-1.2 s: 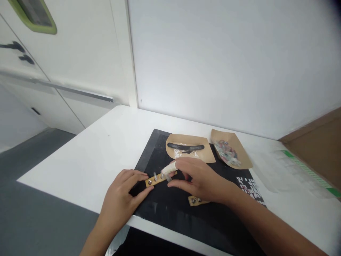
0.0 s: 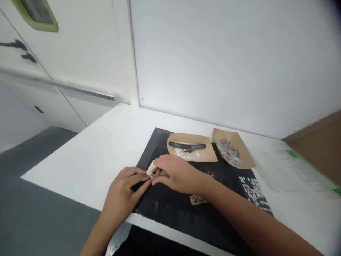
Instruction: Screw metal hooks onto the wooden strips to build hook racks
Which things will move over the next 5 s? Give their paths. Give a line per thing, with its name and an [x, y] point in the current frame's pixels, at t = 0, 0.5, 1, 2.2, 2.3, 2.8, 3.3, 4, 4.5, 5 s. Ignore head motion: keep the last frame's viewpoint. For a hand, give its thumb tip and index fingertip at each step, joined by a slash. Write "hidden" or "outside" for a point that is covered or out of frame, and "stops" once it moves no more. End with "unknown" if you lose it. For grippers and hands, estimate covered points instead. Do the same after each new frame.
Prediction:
right hand: [153, 182]/[157, 176] [151, 181]/[153, 176] [151, 178]/[157, 177] [154, 178]/[156, 176] [153, 180]/[157, 179] [155, 179]/[154, 179] [152, 178]/[153, 183] [151, 180]/[155, 175] [152, 176]/[161, 184] [150, 177]/[158, 188]

